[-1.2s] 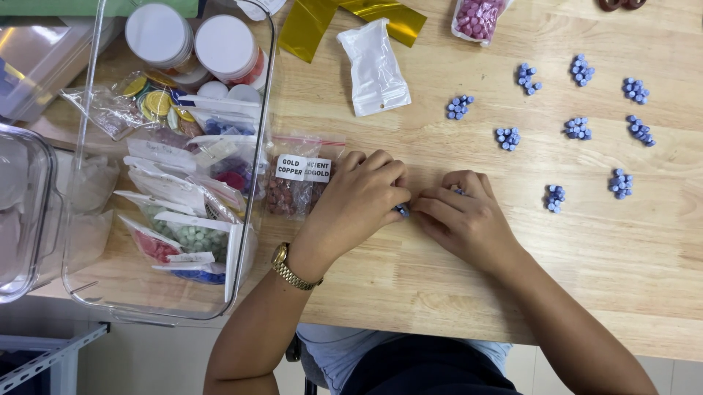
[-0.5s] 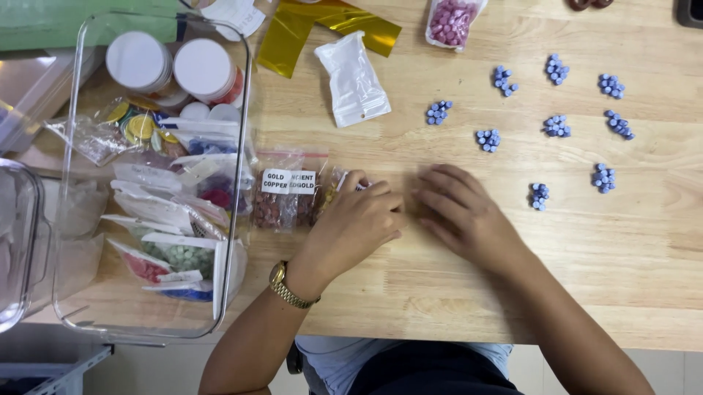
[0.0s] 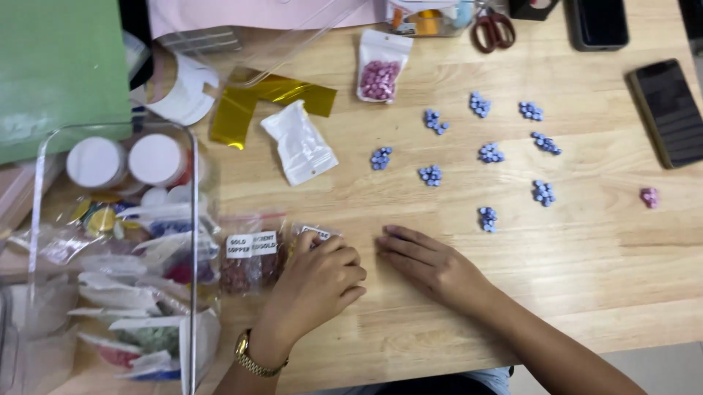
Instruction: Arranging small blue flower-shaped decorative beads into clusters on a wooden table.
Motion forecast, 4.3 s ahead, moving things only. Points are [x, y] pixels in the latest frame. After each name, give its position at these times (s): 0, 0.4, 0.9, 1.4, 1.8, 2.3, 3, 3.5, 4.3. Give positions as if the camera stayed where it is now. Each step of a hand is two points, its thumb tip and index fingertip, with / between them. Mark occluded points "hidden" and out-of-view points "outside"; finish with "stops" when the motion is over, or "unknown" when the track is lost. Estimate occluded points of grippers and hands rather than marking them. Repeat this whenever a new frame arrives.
cluster of blue beads: [531, 111] [531, 111] [531, 109] [536, 83] [539, 88] stops
cluster of blue beads: [546, 143] [546, 143] [546, 143] [546, 143] [544, 143] [544, 123] stops
cluster of blue beads: [544, 192] [544, 192] [544, 192] [544, 192] [544, 192] [544, 192] [544, 188] [542, 163] [552, 158]
left hand: [365, 284]/[350, 291] [376, 260]/[368, 253] [365, 245]/[361, 240] [358, 246]/[354, 240] [362, 253]/[356, 243] stops
right hand: [399, 270]/[382, 254] [568, 122]/[576, 95] [517, 117]/[516, 97] [524, 85]/[527, 75] [527, 160]/[539, 115] [525, 124]/[539, 81] [525, 204]/[555, 143] [528, 167]/[554, 115] [468, 147]/[488, 117]

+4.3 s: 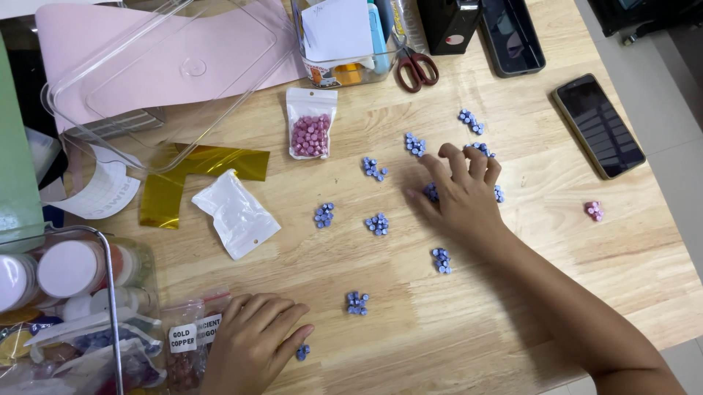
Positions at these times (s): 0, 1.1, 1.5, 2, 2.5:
cluster of blue beads: [440, 260] [440, 260] [440, 260] [446, 245] [445, 257]
left hand: [311, 325]/[306, 312] [304, 323]/[299, 312] [297, 318]/[294, 310] [293, 317]/[291, 314] [283, 318]/[284, 311]
right hand: [409, 191]/[423, 159] [411, 118]/[410, 90] [418, 215]/[421, 171] [427, 243]/[440, 199] [346, 234]/[344, 194]

